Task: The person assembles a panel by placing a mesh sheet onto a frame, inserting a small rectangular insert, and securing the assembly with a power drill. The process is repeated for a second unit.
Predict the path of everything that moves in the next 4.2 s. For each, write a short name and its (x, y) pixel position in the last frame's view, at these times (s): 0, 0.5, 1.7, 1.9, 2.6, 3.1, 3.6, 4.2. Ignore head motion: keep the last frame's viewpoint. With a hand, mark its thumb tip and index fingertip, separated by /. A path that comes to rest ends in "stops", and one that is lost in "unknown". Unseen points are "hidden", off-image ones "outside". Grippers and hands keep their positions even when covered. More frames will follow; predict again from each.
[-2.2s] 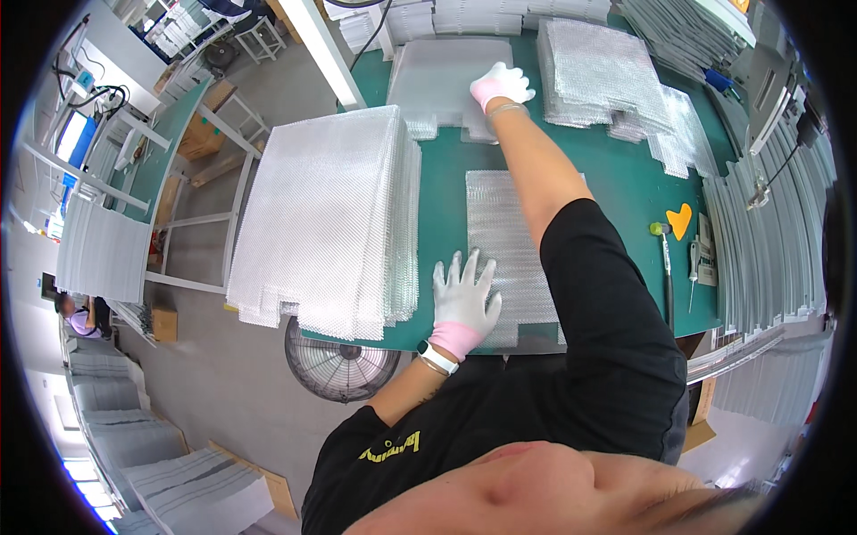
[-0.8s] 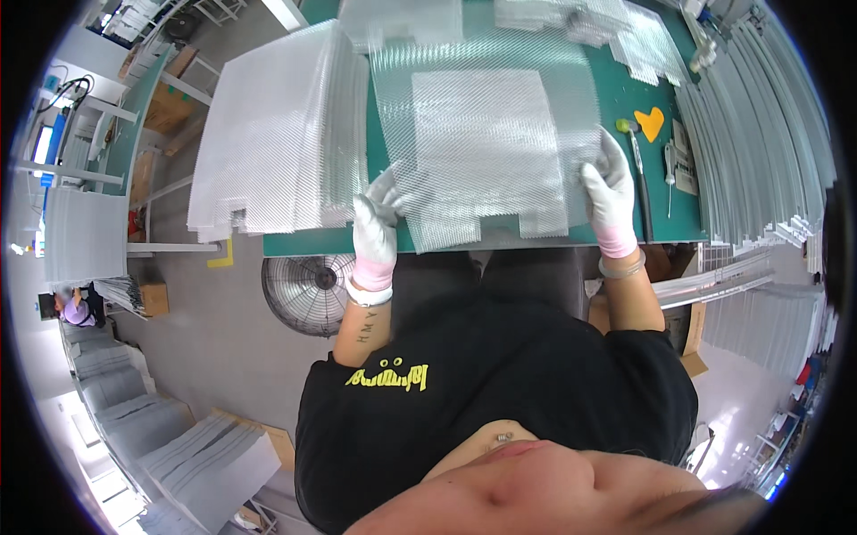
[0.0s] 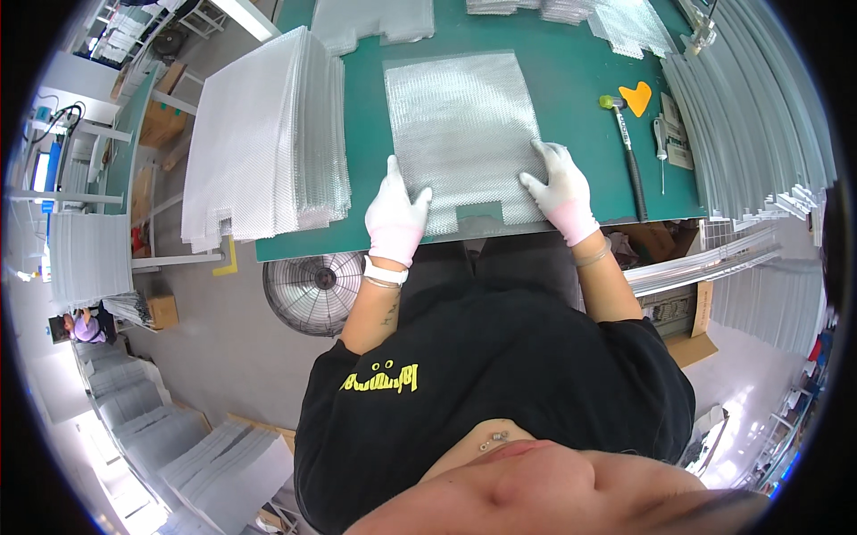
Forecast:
notched metal mesh sheet: outside outside (465, 25) (411, 68) (463, 134) (463, 134) (471, 158) (472, 165)
notched metal mesh sheet: (463, 140) (469, 137) (501, 156) (501, 156) hidden hidden hidden hidden
small gray-green rectangular insert: (679, 152) (679, 152) (679, 152) (679, 152) (679, 152) (679, 152) (668, 152) (684, 206)
small screwdriver: (662, 147) (662, 147) (662, 147) (662, 147) (662, 147) (662, 147) (652, 139) (644, 137)
left hand: (429, 191)/(388, 155) (425, 190)/(396, 151) (463, 93)/(463, 65) (433, 154)/(422, 119) (437, 186)/(404, 149) (433, 189)/(402, 147) (438, 210)/(421, 162) (445, 260)/(467, 256)
right hand: (525, 175)/(537, 140) (541, 143)/(547, 123) (495, 149)/(481, 117) (541, 167)/(563, 106) (522, 168)/(542, 130) (526, 166)/(538, 141) (665, 161)/(667, 143) (687, 208)/(697, 193)

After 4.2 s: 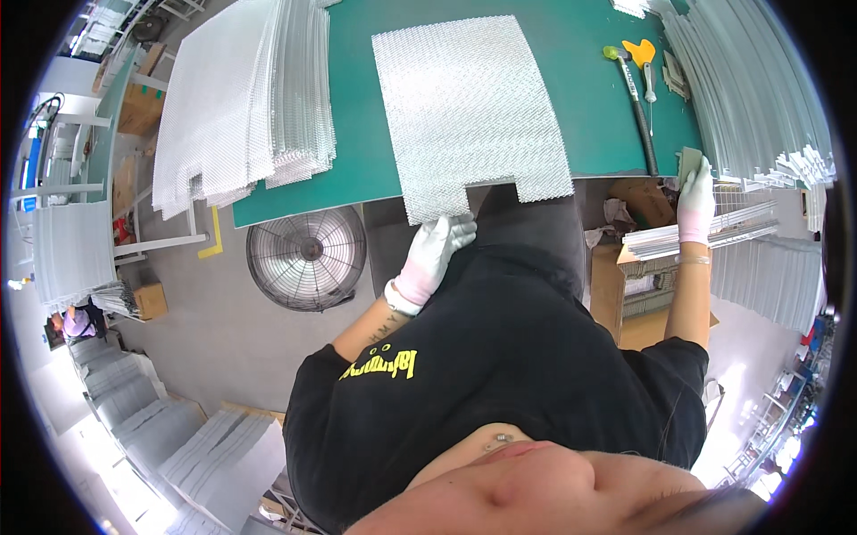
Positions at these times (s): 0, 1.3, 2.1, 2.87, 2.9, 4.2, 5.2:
notched metal mesh sheet: (469, 114) (468, 118) (469, 109) (484, 142) (484, 138) (476, 91) (476, 91)
small gray-green rectangular insert: (690, 166) (489, 214) (496, 211) (546, 224) (541, 221) (497, 161) (497, 161)
aluminum frame strip: hidden hidden hidden hidden hidden (669, 208) (662, 188)
left hand: (442, 217)/(465, 213) (476, 211)/(487, 214) (496, 199)/(501, 169) (533, 203)/(547, 169) (531, 200)/(546, 167) (552, 241)/(555, 225) (497, 240)/(498, 218)
right hand: (692, 168)/(702, 154) (509, 204)/(502, 208) (501, 211)/(481, 211) (553, 194)/(542, 191) (551, 190)/(537, 187) (567, 227)/(569, 226) (602, 185)/(599, 189)

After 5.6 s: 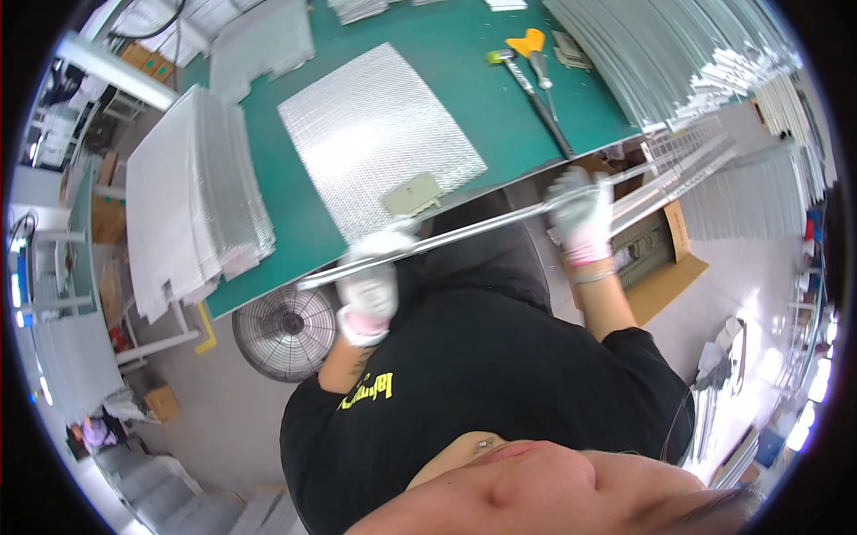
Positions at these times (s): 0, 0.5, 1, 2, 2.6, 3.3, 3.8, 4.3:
notched metal mesh sheet: (379, 138) (379, 138) (379, 138) (364, 107) (374, 111) (373, 116) (361, 74) (250, 14)
small gray-green rectangular insert: (411, 195) (411, 195) (411, 195) (376, 161) (390, 166) (396, 174) (413, 188) (310, 162)
aluminum frame strip: (489, 223) (440, 343) (468, 320) (500, 237) (518, 243) (472, 333) (462, 343) (408, 289)
left hand: (360, 271)/(390, 256) (274, 268)/(316, 265) (434, 257)/(436, 234) (446, 134)/(434, 120) (460, 140)/(455, 130) (319, 208)/(315, 171) (306, 238)/(267, 210) (189, 234)/(183, 192)
right hand: (599, 177)/(577, 182) (699, 102)/(677, 104) (475, 174)/(470, 181) (493, 217)/(486, 179) (492, 179)/(480, 150) (464, 132)/(461, 134) (497, 136)/(483, 121) (450, 60)/(460, 64)

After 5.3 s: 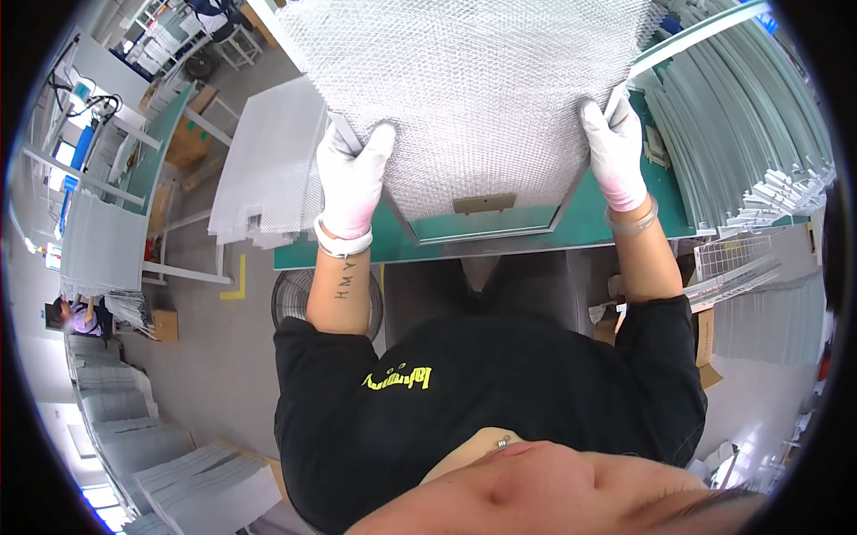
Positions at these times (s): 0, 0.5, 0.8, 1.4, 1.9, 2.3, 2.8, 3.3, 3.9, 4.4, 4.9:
notched metal mesh sheet: (475, 100) (479, 157) (496, 176) (519, 338) (519, 341) (519, 340) (508, 194) (525, 297) (519, 330) (498, 222) (478, 162)
small gray-green rectangular insert: (483, 203) (484, 228) (488, 214) (490, 239) hidden hidden hidden (492, 223) (486, 239) (483, 230) (478, 218)
aluminum frame strip: (486, 237) (486, 236) (488, 219) (486, 229) (491, 226) (495, 225) (507, 203) (489, 217) (485, 228) (482, 210) (479, 224)
left hand: (388, 134)/(379, 101) (400, 183)/(390, 154) (378, 198)/(360, 161) (423, 272)/(447, 254) (528, 252)/(541, 228) (508, 243)/(515, 231) (400, 241)/(386, 222) (427, 343)/(443, 330) (423, 269)/(431, 241) (376, 258)/(367, 239) (375, 148)/(357, 131)
right hand: (579, 105)/(576, 82) (571, 150)/(564, 125) (639, 138)/(622, 129) (623, 342)/(635, 338) (617, 353)/(633, 346) (620, 353)/(630, 344) (635, 181)/(613, 154) (639, 280)/(632, 273) (635, 326)/(632, 315) (604, 216)/(674, 160) (603, 130)/(575, 80)

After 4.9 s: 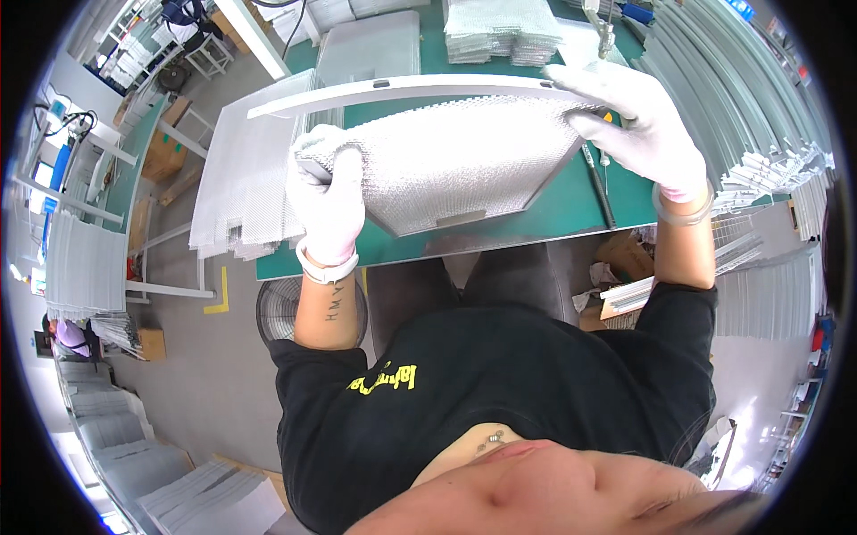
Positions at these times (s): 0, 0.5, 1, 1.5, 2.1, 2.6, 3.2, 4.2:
notched metal mesh sheet: (458, 163) (447, 186) (434, 169) (432, 160) (424, 164) (427, 165) (441, 164) (458, 123)
small gray-green rectangular insert: (461, 218) (453, 229) (440, 230) (439, 227) (431, 232) (433, 232) (445, 224) (389, 118)
aluminum frame strip: (462, 225) (453, 234) (438, 235) (438, 234) (430, 238) (432, 237) (446, 230) (373, 108)
mallet with green head and black handle: (595, 177) (595, 177) (595, 177) (595, 177) (595, 177) (595, 177) (595, 177) (764, 156)
left hand: (354, 153)/(335, 137) (370, 166)/(326, 136) (374, 122)/(312, 112) (351, 126)/(312, 99) (339, 127)/(302, 97) (343, 131)/(310, 104) (341, 141)/(320, 118) (596, 146)/(574, 122)
right hand: (580, 125)/(552, 78) (509, 138)/(467, 122) (507, 112)/(436, 92) (499, 104)/(429, 79) (493, 118)/(424, 87) (501, 116)/(430, 90) (557, 109)/(537, 54) (752, 188)/(767, 142)

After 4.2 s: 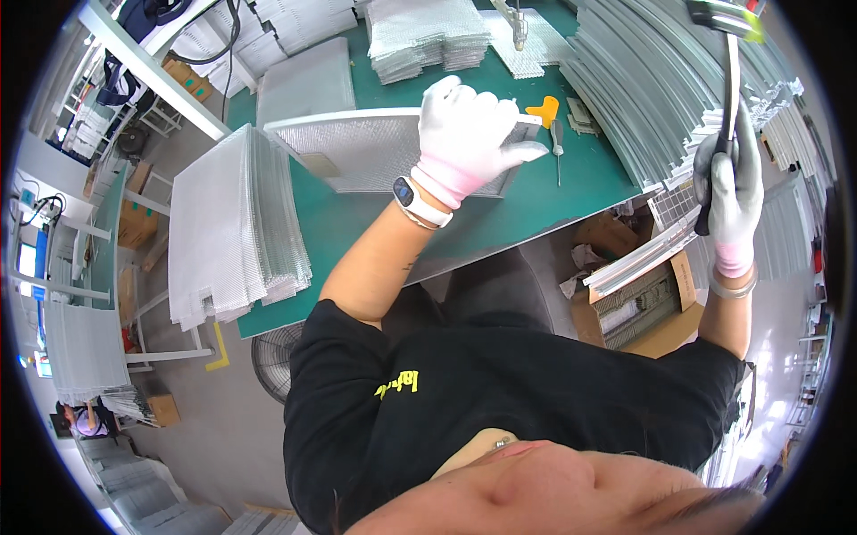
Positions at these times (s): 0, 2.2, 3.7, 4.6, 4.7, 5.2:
notched metal mesh sheet: (388, 154) (386, 130) (384, 191) (489, 291) (487, 293) (498, 294)
small gray-green rectangular insert: (319, 165) (322, 128) (326, 155) hidden hidden hidden
aluminum frame strip: (301, 159) (308, 120) (307, 149) (472, 266) (469, 270) (478, 268)
mallet with green head and black handle: (727, 114) (516, 188) stops
power drill on swing arm: hidden hidden (543, 13) (510, 91) (492, 121) (463, 143)
left hand: (538, 143)/(508, 124) (523, 129)/(522, 121) (476, 245)/(460, 245) (455, 271)/(440, 260) (460, 279)/(447, 260) (463, 283)/(457, 256)

